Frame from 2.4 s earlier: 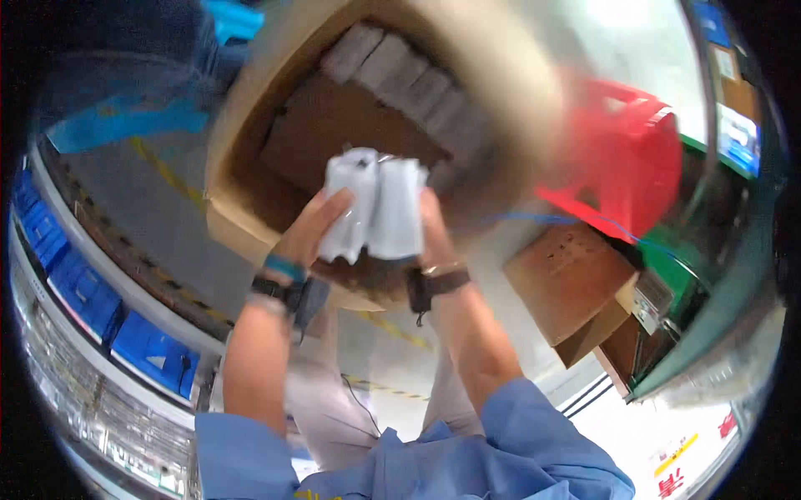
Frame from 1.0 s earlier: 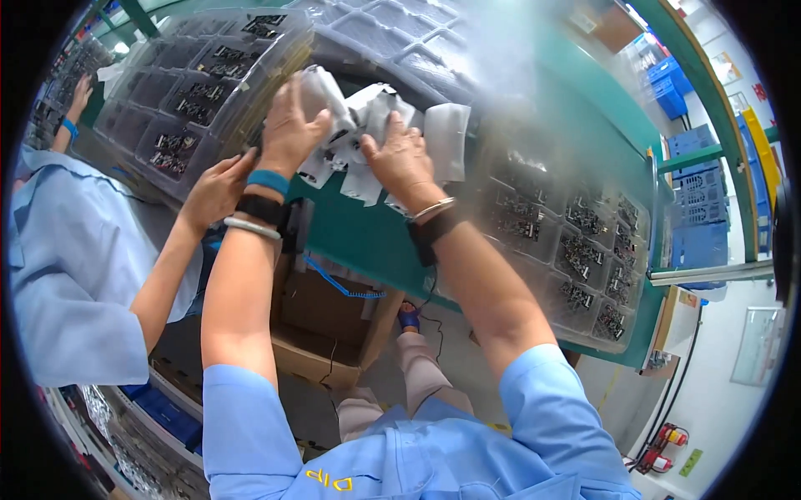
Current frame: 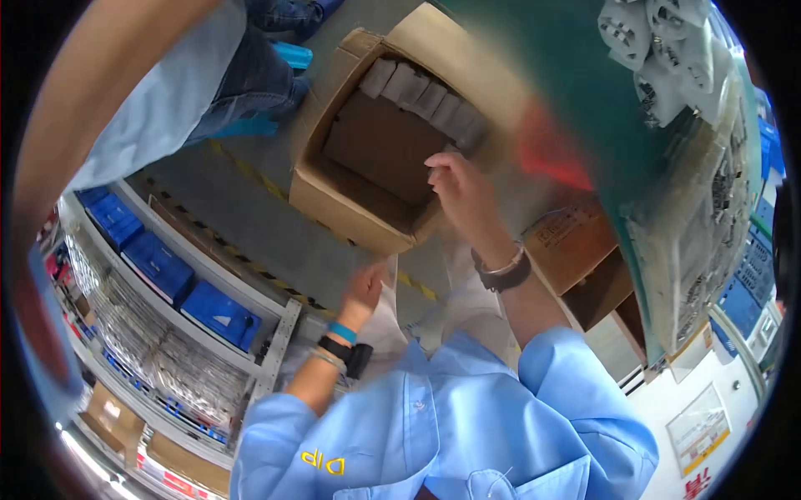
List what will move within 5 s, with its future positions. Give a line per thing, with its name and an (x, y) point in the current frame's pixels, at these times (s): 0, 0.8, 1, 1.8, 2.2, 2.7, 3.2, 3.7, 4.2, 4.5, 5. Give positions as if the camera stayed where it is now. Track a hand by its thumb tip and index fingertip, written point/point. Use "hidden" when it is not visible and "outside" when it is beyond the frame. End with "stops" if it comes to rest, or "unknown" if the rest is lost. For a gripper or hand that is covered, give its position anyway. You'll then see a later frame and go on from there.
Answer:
bunch of white foam-wrapped rolls: (444, 112) (444, 112) (444, 112) (445, 117) (433, 121) (426, 143) (382, 220) (607, 52) outside outside (592, 8)
left hand: (378, 276)/(382, 267) (383, 196)/(388, 187) (375, 139)/(380, 130) (429, 109)/(412, 95) (418, 115)/(407, 109) (419, 148)/(410, 132) (373, 259)/(352, 205) (597, 54)/(536, 14) outside outside outside
right hand: (438, 167)/(432, 155) (441, 166)/(452, 158) (452, 133)/(472, 138) (465, 118)/(469, 115) (460, 116)/(459, 117) (442, 134)/(430, 137) (406, 208)/(413, 174) (641, 74)/(654, 53) (585, 17)/outside (651, 42)/(666, 28) (664, 97)/(692, 71)

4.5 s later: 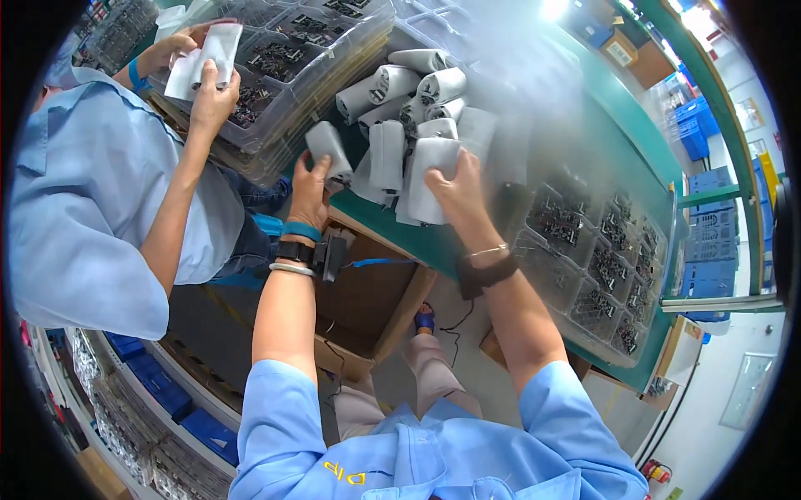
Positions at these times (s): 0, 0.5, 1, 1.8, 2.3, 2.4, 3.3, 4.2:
bunch of white foam-wrapped rolls: (388, 162) (400, 169) (391, 172) hidden hidden hidden (400, 176) (400, 176)
white foam-wrapped roll: (341, 245) (341, 245) (341, 245) (341, 245) (343, 262) (344, 266) (355, 349) (431, 127)
white foam wrapping sheet: (326, 242) (326, 242) (326, 242) (326, 242) (329, 242) (327, 249) (322, 379) (444, 422)
left hand: (330, 153)/(322, 146) (370, 158)/(353, 135) (365, 167)/(350, 141) (339, 415)/(335, 409) (335, 408)/(332, 403) (333, 407)/(330, 402) (320, 371)/(314, 342) (429, 391)/(425, 367)
right hand: (428, 171)/(451, 146) (466, 192)/(482, 159) (457, 197)/(465, 176) (338, 271)/(346, 266) (327, 231)/(344, 231) (328, 237)/(344, 239) (347, 359)/(350, 320) (421, 398)/(398, 377)

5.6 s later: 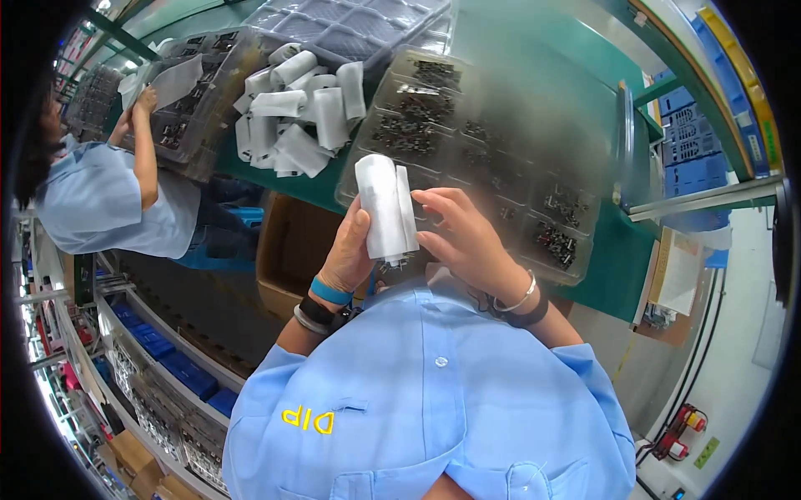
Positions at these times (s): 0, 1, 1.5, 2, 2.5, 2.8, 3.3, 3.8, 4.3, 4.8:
white foam wrapping sheet: (386, 207) (391, 166) (358, 199) (362, 201) (367, 188) (357, 179) (359, 157) (359, 145) (356, 153) (353, 174)
left hand: (359, 210)/(385, 186) (383, 157)/(402, 142) (396, 157)/(411, 157) (366, 155)/(382, 158) (368, 150)/(386, 153) (365, 156)/(386, 159) (364, 134)/(378, 126) (369, 124)/(355, 104) (369, 136)/(361, 119) (372, 151)/(365, 134)
right hand: (423, 236)/(419, 196) (409, 180)/(418, 163) (381, 205)/(387, 197) (390, 217)/(389, 206) (384, 200)/(383, 191) (386, 189)/(386, 185) (414, 155)/(406, 153) (408, 150)/(415, 124) (384, 181)/(387, 164) (382, 196)/(386, 183)

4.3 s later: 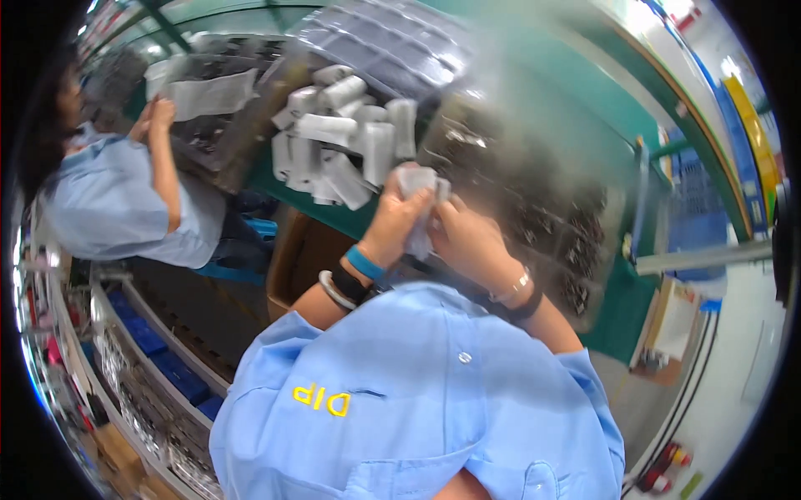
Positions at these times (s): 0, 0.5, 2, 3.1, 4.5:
white foam wrapping sheet: (421, 206) (418, 223) (422, 230) (402, 216) (521, 162)
left hand: (429, 188)/(419, 167) (427, 202)/(419, 181) (421, 200)/(422, 190) (389, 186)/(409, 170) (457, 158)/(483, 162)
right hand: (438, 233)/(443, 218) (434, 248)/(438, 235) (439, 258)/(443, 252) (425, 228)/(436, 220) (562, 152)/(541, 144)

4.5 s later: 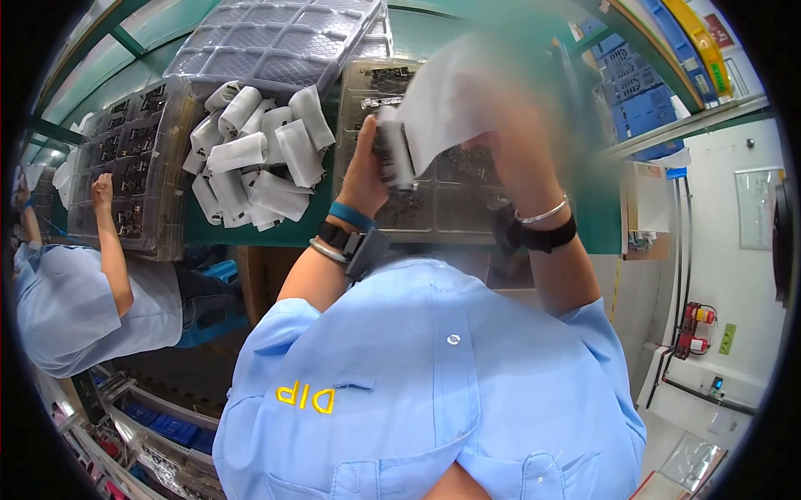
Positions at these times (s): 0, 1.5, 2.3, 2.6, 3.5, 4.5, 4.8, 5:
white foam wrapping sheet: (444, 106) (460, 61) (502, 75) (532, 74) (579, 66) (588, 125) (562, 116) (534, 119)
bunch of small black circuit boards: (389, 150) (408, 157) (408, 158) (403, 160) (358, 161) (431, 153) (428, 170) hidden
left hand: (374, 128)/(402, 120) (399, 144)/(417, 137) (414, 148)/(417, 139) (414, 152)/(414, 143) (361, 153)/(372, 145) (436, 176)/(436, 139) (445, 188)/(429, 139) (426, 181)/(412, 144)
right hand: (490, 83)/(461, 81) (513, 31)/(464, 18) (621, 56)/(577, 12) (656, 66)/(630, 21) (694, 121)/(719, 110) (689, 158)/(682, 140) (671, 135)/(654, 110) (638, 128)/(635, 93)

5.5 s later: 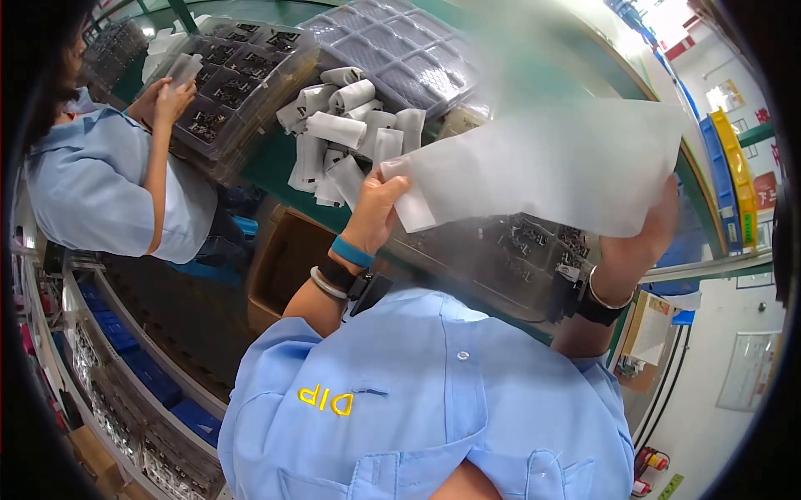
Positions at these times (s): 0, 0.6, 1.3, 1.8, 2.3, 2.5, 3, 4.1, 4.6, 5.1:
white foam wrapping sheet: (538, 169) (451, 233) (549, 184) (549, 189) (527, 161) (554, 183) (531, 168) (477, 163) (472, 172) (456, 147)
left hand: (412, 180)/(414, 164) (470, 242)/(488, 215) (507, 216)/(521, 202) (516, 217)/(525, 196) (529, 208)/(537, 177) (530, 217)/(548, 191) (487, 186)/(499, 172) (469, 166)/(473, 149) (456, 169)/(470, 162) (461, 159)/(455, 147)
right hand: (647, 195)/(661, 171) (548, 202)/(505, 162) (626, 147)/(595, 128) (570, 177)/(587, 130) (534, 163)/(574, 123) (550, 182)/(580, 138) (597, 161)/(580, 126) (522, 166)/(510, 145) (513, 160)/(493, 144) (469, 174)/(470, 148)

